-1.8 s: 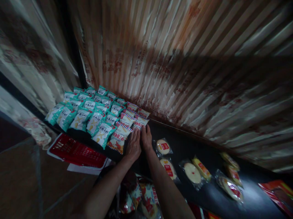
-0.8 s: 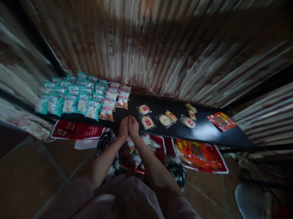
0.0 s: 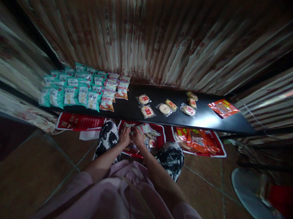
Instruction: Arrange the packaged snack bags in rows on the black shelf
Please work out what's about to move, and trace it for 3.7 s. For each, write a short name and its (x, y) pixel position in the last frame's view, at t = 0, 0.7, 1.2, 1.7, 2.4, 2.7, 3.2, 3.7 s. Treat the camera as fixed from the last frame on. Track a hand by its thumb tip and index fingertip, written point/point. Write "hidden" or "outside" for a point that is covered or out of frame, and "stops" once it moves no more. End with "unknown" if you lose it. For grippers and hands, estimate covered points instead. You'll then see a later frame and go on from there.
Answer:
white and orange snack bag with striped edges: hidden (129, 132) (129, 131) (130, 129) (132, 135) (133, 136) (139, 133) (138, 132)
left hand: (129, 136)/(130, 128) (129, 133)/(129, 129) (128, 131)/(127, 127) (129, 129)/(129, 126) (129, 126)/(129, 128) (130, 126)/(130, 129) (134, 127)/(134, 129) (132, 125)/(135, 127)
right hand: (135, 135)/(133, 128) (133, 137)/(133, 132) (131, 141)/(130, 136) (133, 139)/(133, 134) (136, 137)/(135, 135) (137, 139)/(134, 136) (140, 138)/(138, 135) (140, 139)/(141, 132)

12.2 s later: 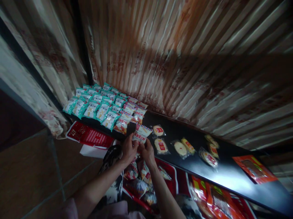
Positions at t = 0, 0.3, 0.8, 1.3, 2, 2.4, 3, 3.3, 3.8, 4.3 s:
white and orange snack bag with striped edges: (141, 135) (141, 132) (140, 125) (138, 122) (138, 121) (138, 119) (138, 120) (138, 120) (138, 121) (136, 125)
left hand: (136, 141)/(134, 134) (136, 141)/(135, 133) (135, 138)/(135, 130) (135, 136)/(135, 128) (135, 136)/(136, 128) (137, 132)/(138, 124) (136, 131)/(138, 123) (136, 132)/(139, 123) (138, 134)/(140, 126) (140, 152)/(141, 141)
right hand: (141, 142)/(141, 137) (142, 136)/(143, 132) (141, 130)/(142, 126) (140, 126)/(141, 123) (139, 126)/(142, 122) (140, 126)/(143, 122) (139, 125)/(142, 122) (140, 126)/(143, 122) (140, 132)/(142, 127) (142, 148)/(139, 142)

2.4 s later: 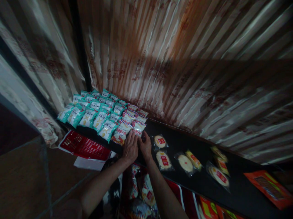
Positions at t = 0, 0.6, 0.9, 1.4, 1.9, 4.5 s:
white and orange snack bag with striped edges: (138, 129) (138, 129) (137, 130) (137, 131) (135, 135) (135, 135)
left hand: (136, 144)/(138, 135) (135, 143)/(138, 133) (135, 144)/(138, 134) (137, 146)/(140, 137) (139, 167)/(140, 155) (150, 190)/(148, 184)
right hand: (139, 137)/(143, 132) (139, 135)/(142, 131) (140, 136)/(143, 132) (140, 143)/(142, 138) (142, 163)/(139, 155) (158, 206)/(154, 192)

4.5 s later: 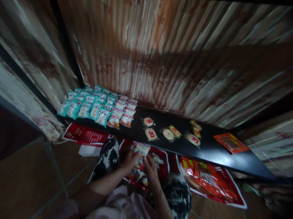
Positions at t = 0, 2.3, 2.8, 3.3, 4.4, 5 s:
white and orange snack bag with striped edges: (141, 153) (138, 159) (136, 158) (139, 161) (146, 158) (136, 141)
left hand: (140, 152)/(139, 151) (134, 146)/(141, 151) (131, 147)/(139, 150) (137, 148)/(141, 153) (140, 154)/(140, 148) (131, 143)/(129, 138)
right hand: (145, 159)/(143, 154) (141, 171)/(139, 161) (139, 176)/(135, 164) (140, 168)/(143, 161) unknown

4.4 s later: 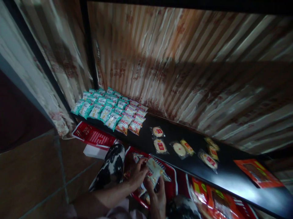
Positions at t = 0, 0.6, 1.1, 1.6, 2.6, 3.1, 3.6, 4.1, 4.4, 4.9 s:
white and orange snack bag with striped edges: (153, 172) (144, 151) (140, 137) (136, 133) (136, 129) (136, 128) (137, 127) stops
left hand: (148, 167)/(148, 160) (139, 153)/(137, 147) (135, 139)/(132, 133) (131, 138)/(130, 131) (129, 138)/(130, 131) (129, 136)/(130, 129) (133, 132)/(134, 124) (133, 133)/(135, 125) (134, 133)/(134, 124) (134, 133)/(134, 124)

